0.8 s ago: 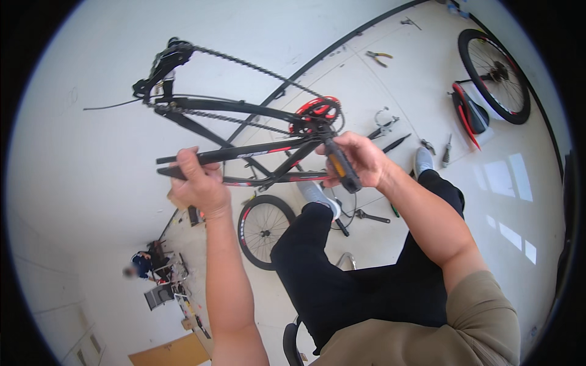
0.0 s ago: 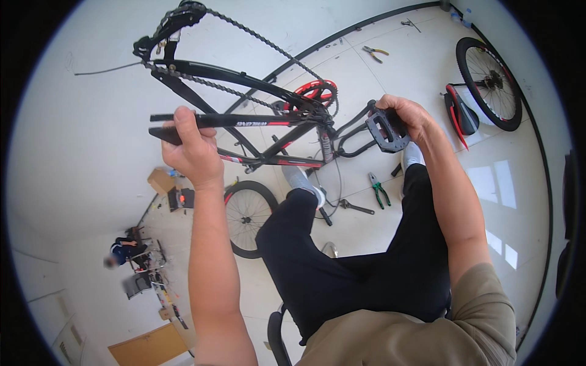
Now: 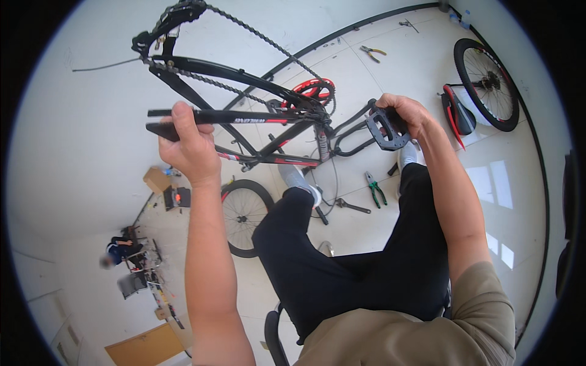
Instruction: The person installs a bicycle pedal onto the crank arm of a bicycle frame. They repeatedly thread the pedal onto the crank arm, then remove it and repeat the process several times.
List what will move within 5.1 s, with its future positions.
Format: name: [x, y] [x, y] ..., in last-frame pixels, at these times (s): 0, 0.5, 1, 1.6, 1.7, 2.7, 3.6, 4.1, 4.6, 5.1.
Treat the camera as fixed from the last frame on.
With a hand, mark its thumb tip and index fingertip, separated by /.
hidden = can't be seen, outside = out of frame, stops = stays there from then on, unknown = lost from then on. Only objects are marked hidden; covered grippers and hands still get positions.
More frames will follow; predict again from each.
black and red bicycle frame: [272, 118] [264, 135] [252, 147] [246, 153] [247, 152] [250, 145] [249, 143] [256, 139] stops
black bicycle pedal with orange reflectors: [388, 127] [390, 123] [359, 139] [362, 136] [363, 136] [358, 141] [377, 129] [373, 134] stops
left hand: [172, 106]/[192, 112] [193, 92]/[200, 102] [206, 91]/[210, 98] [205, 92]/[213, 99] [206, 91]/[214, 98] [212, 89]/[218, 98] [210, 88]/[216, 97] [208, 91]/[213, 104] [207, 93]/[213, 108] [207, 93]/[213, 111]
right hand: [378, 106]/[374, 112] [377, 98]/[378, 107] [334, 111]/[345, 121] [342, 112]/[349, 117] [342, 112]/[349, 116] [336, 119]/[349, 121] [360, 102]/[349, 113] [373, 154]/[375, 142] [391, 141]/[374, 140] [377, 161]/[397, 131]

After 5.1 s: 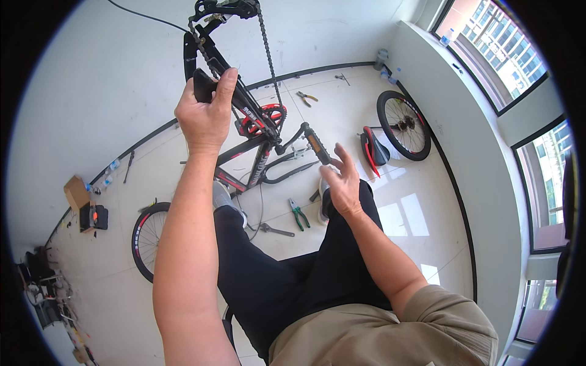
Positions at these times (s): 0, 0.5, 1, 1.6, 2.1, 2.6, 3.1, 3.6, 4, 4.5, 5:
black and red bicycle frame: [255, 119] [252, 122] [253, 122] [256, 120] [253, 121] [253, 121] [242, 139] [226, 148] [219, 148] [223, 147] [229, 141]
black bicycle pedal with orange reflectors: [317, 145] [316, 146] [321, 146] [320, 146] [321, 146] [321, 148] [329, 141] [335, 139] [333, 139] [332, 139] [340, 141]
left hand: [235, 72]/[222, 91] [236, 72]/[223, 85] [238, 71]/[225, 83] [238, 71]/[224, 88] [238, 71]/[224, 88] [239, 74]/[227, 87] [253, 68]/[237, 76] [259, 70]/[239, 77] [262, 71]/[239, 80] [260, 69]/[239, 72] [259, 67]/[236, 83]
right hand: [324, 163]/[336, 146] [332, 154]/[318, 155] [324, 159]/[324, 148] [333, 153]/[314, 158] [320, 163]/[324, 158] [336, 150]/[330, 144] [320, 123]/[312, 131] [323, 119]/[327, 126] [327, 118]/[323, 126] [323, 118]/[321, 126] [330, 122]/[330, 130]

